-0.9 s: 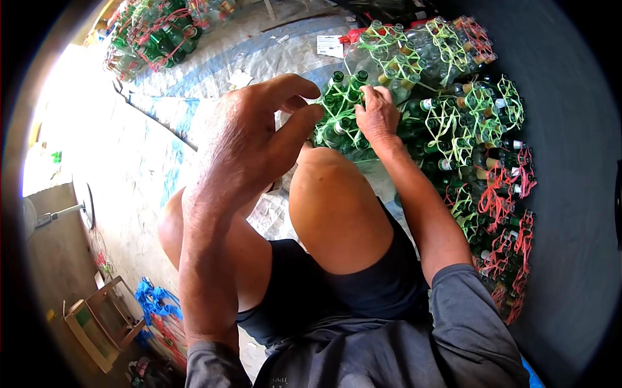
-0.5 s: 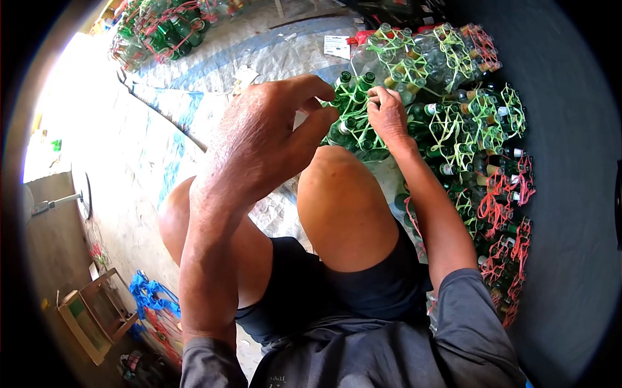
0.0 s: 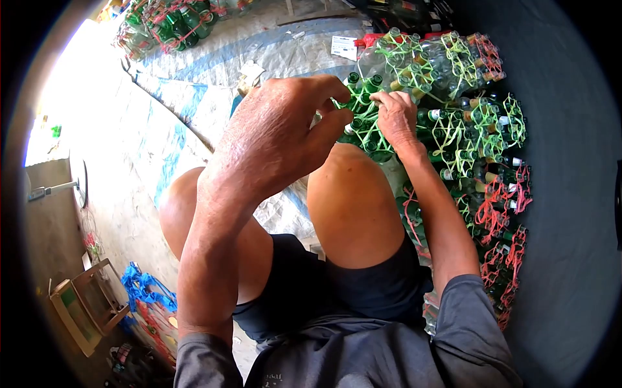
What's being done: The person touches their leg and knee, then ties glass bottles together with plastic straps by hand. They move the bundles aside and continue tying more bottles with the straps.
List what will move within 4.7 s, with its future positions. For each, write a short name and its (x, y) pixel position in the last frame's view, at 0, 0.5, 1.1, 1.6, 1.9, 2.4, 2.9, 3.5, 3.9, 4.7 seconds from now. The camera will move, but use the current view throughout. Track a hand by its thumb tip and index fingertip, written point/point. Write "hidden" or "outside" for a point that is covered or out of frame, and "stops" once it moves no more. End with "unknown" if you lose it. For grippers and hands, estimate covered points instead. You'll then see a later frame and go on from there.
light green plastic strap: (367, 118) (367, 116) (367, 100) (363, 93) (361, 93) (380, 120) (395, 135) (390, 137) (390, 137) (376, 129)
left hand: (340, 115)/(336, 100) (341, 120)/(337, 105) (336, 122)/(332, 106) (331, 119)/(326, 103) (329, 118)/(327, 102) (327, 120)/(327, 103) (335, 124)/(337, 105) (338, 124)/(335, 108) (333, 112)/(329, 97) (330, 113)/(327, 95)
right hand: (382, 102)/(373, 98) (377, 107)/(379, 101) (388, 87)/(385, 82) (380, 78)/(376, 74) (375, 77)/(371, 73) (404, 112)/(399, 106) (407, 143)/(404, 138) (405, 164)/(417, 147) (418, 154)/(423, 144) (388, 137)/(396, 128)

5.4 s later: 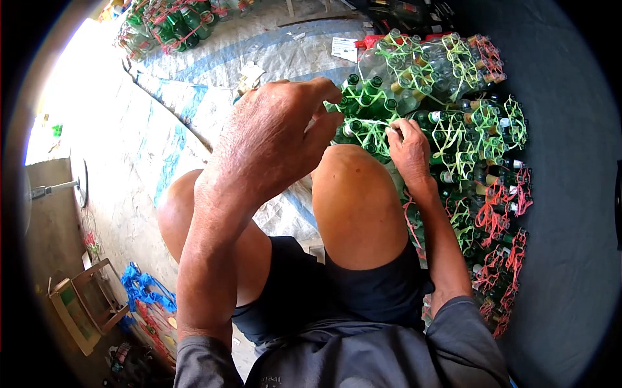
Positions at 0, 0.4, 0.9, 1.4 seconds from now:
light green plastic strap: (375, 129) (376, 132) (389, 139) (389, 139)
left hand: (331, 119)/(329, 99) (330, 120)/(327, 102) (361, 139)/(354, 126) (388, 146)/(382, 142)
right hand: (389, 130)/(393, 129) (392, 140)/(394, 133) (416, 151)/(414, 141) (361, 219)/(409, 161)

